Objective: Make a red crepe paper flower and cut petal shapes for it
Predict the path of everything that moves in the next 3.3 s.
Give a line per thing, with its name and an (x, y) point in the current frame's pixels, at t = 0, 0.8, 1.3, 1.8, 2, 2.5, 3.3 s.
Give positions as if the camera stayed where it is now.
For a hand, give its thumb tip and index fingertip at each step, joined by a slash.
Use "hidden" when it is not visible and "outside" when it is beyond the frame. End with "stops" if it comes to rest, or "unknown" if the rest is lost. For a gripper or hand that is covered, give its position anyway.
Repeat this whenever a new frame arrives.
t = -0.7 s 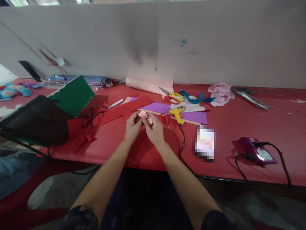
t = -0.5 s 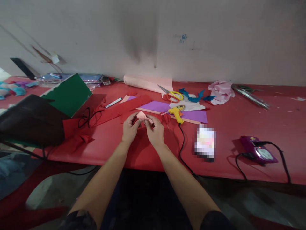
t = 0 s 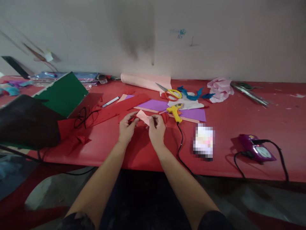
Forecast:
pink crepe paper piece: (144, 117) (139, 119) (138, 120) (143, 120) (144, 119) (147, 119) (141, 119)
left hand: (139, 119)/(138, 112) (138, 119)/(135, 115) (136, 120)/(134, 117) (137, 118)/(136, 119) (133, 116)/(134, 118) (143, 122)/(141, 115) (130, 116)/(126, 115)
right hand: (151, 117)/(150, 118) (145, 121)/(142, 119) (142, 122)/(140, 120) unknown

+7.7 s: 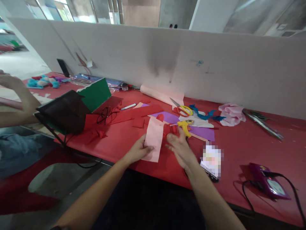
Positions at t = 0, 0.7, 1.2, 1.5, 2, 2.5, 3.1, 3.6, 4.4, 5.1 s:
pink crepe paper piece: (154, 139) (151, 134) (150, 134) (149, 135) (147, 135) (142, 131) (122, 117) stops
red crepe paper petal: hidden hidden hidden hidden hidden hidden hidden hidden (153, 127) (154, 121)
left hand: (155, 147)/(155, 136) (146, 132)/(147, 122) (153, 127)/(151, 129) (150, 129)/(150, 129) (149, 128)/(148, 128) (143, 122)/(139, 124) (119, 108)/(117, 103) (157, 126)/(160, 123) (149, 122)/(151, 121) (153, 119)/(151, 119)
right hand: (169, 134)/(172, 128) (159, 130)/(162, 125) (161, 130)/(161, 127) (158, 133)/(159, 129) (156, 134)/(157, 128) (159, 128)/(158, 123) (166, 134)/(162, 132) (163, 133)/(161, 128) (163, 133)/(160, 132) (165, 130)/(163, 127)

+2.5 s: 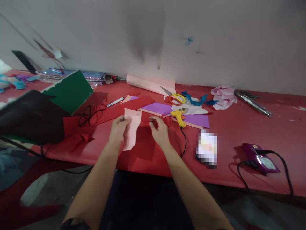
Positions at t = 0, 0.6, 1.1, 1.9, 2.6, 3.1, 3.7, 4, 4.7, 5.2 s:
pink crepe paper piece: (131, 128) (107, 115) stops
red crepe paper petal: hidden hidden hidden (145, 121) (145, 114) (153, 115) stops
left hand: (131, 118)/(128, 121) (102, 105)/(98, 99) (149, 119)/(151, 116) (140, 116)/(141, 114) (143, 113)/(141, 113) unknown
right hand: (150, 122)/(149, 117) (159, 127)/(155, 125) (156, 126)/(154, 121) (156, 126)/(153, 125) (158, 123)/(155, 119) (156, 118)/(156, 117) stops

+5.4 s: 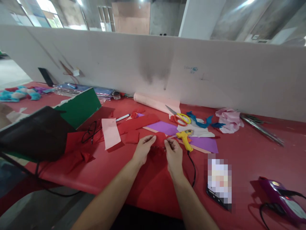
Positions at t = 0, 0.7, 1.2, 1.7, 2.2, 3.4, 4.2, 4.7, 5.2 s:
red crepe paper petal: (160, 139) (157, 139) (158, 137) (159, 137) (151, 134) (151, 137) hidden hidden hidden
red crepe paper petal: hidden hidden hidden hidden hidden (173, 144) (158, 134) (160, 134) (155, 133)
left hand: (158, 136)/(158, 138) (156, 136)/(155, 137) (154, 135)/(155, 136) (162, 144)/(159, 136) (152, 134)/(148, 132) (150, 136)/(148, 132) (162, 143)/(161, 142) (162, 142)/(161, 140) (159, 139)/(159, 140)
right hand: (166, 140)/(165, 140) (164, 147)/(162, 139) (157, 143)/(157, 142) (162, 142)/(162, 142) (173, 142)/(173, 140) (177, 151)/(177, 152) (163, 143)/(163, 143) (161, 144)/(159, 143) (160, 144)/(159, 144)

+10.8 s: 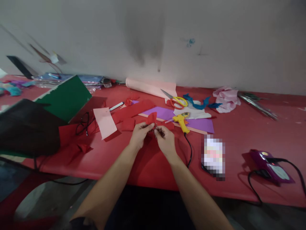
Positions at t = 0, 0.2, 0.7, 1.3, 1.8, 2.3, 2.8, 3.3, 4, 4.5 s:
pink crepe paper piece: (105, 123) (105, 123) (105, 123) (105, 123) (105, 123) (105, 123) (102, 117) (101, 112) (108, 110) (114, 111)
long red crepe paper strip: (131, 112) (131, 112) (131, 112) (131, 112) (131, 112) (131, 112) (131, 112) (130, 111) (143, 124) (146, 147)
red crepe paper petal: (152, 119) (152, 118) (139, 124) (131, 121) hidden hidden hidden hidden hidden hidden
left hand: (156, 124)/(155, 125) (154, 122)/(154, 126) (139, 123)/(140, 125) (129, 122)/(129, 119) (149, 130)/(147, 122) (134, 128)/(137, 123) (96, 128)/(98, 127) (97, 124)/(100, 125) (98, 122)/(99, 123) (105, 122)/(107, 120)
right hand: (156, 130)/(155, 131) (156, 130)/(154, 130) (160, 129)/(160, 131) (161, 130)/(160, 130) (162, 132)/(161, 130) (164, 133)/(165, 131) (130, 132)/(130, 130) (113, 123)/(113, 125) (149, 138)/(144, 141) (132, 166)/(130, 154)

